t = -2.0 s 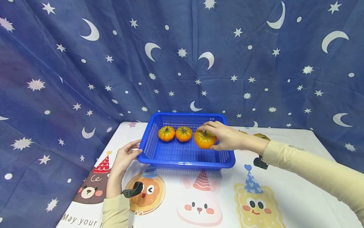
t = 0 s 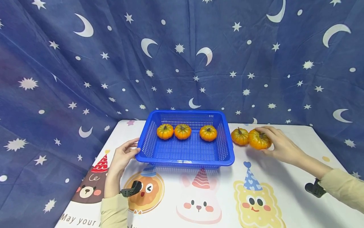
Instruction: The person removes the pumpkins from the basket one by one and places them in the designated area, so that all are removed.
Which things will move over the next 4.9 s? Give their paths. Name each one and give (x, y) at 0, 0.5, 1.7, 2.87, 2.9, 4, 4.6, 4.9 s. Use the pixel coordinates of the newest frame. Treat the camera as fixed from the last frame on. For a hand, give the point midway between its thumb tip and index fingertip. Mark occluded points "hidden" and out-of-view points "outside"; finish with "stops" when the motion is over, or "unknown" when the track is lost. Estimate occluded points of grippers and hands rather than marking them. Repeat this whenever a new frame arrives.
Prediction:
small orange pumpkin: (259, 139) (272, 139) (281, 140) (279, 142) stops
right hand: (258, 140) (270, 141) (280, 140) stops

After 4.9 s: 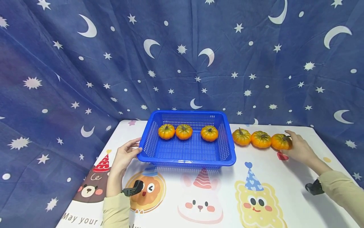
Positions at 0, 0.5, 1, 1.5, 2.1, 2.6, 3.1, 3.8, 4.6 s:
right hand: (283, 141) (280, 135) (266, 128) (254, 122) (237, 117) (223, 117) (211, 118) (207, 120) (202, 127)

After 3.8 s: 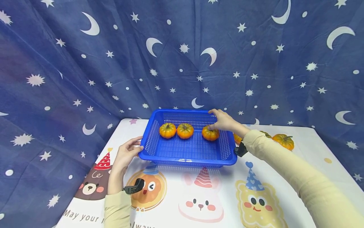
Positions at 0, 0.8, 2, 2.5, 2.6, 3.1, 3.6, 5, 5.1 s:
small orange pumpkin: (210, 133) (210, 133) (206, 134) (205, 133) (205, 132) (206, 128) (208, 127) (237, 140) (239, 141)
right hand: (208, 120) (203, 126) (201, 133) (200, 132) (200, 131) (201, 126) (203, 128) (231, 139) (234, 140)

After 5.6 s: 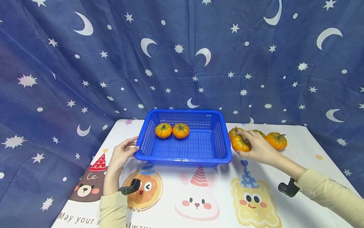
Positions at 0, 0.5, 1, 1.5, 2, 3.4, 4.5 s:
small orange pumpkin: (241, 144) (242, 148) (242, 152) stops
right hand: (236, 142) (238, 146) (238, 150) (238, 151) (238, 150) (241, 150) (245, 141)

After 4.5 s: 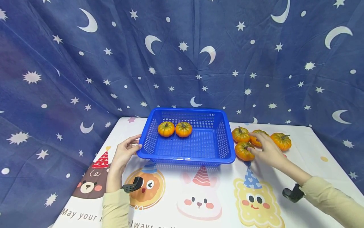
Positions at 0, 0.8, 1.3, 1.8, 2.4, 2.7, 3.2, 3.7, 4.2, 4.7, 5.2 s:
right hand: (249, 141) (237, 129) (225, 123) (212, 119) (197, 116) (191, 117) (184, 121) (179, 125) (177, 128) stops

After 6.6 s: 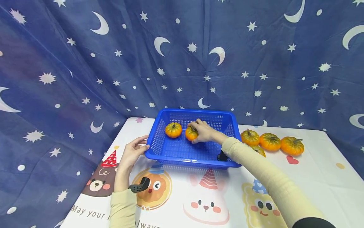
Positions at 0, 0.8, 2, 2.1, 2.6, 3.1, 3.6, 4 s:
small orange pumpkin: (192, 133) (200, 128) (224, 132) (227, 133) (243, 135) (259, 141) (271, 146) (276, 151)
right hand: (190, 135) (196, 130) (219, 134) (222, 134) (239, 136) (254, 141) (267, 147) (273, 151)

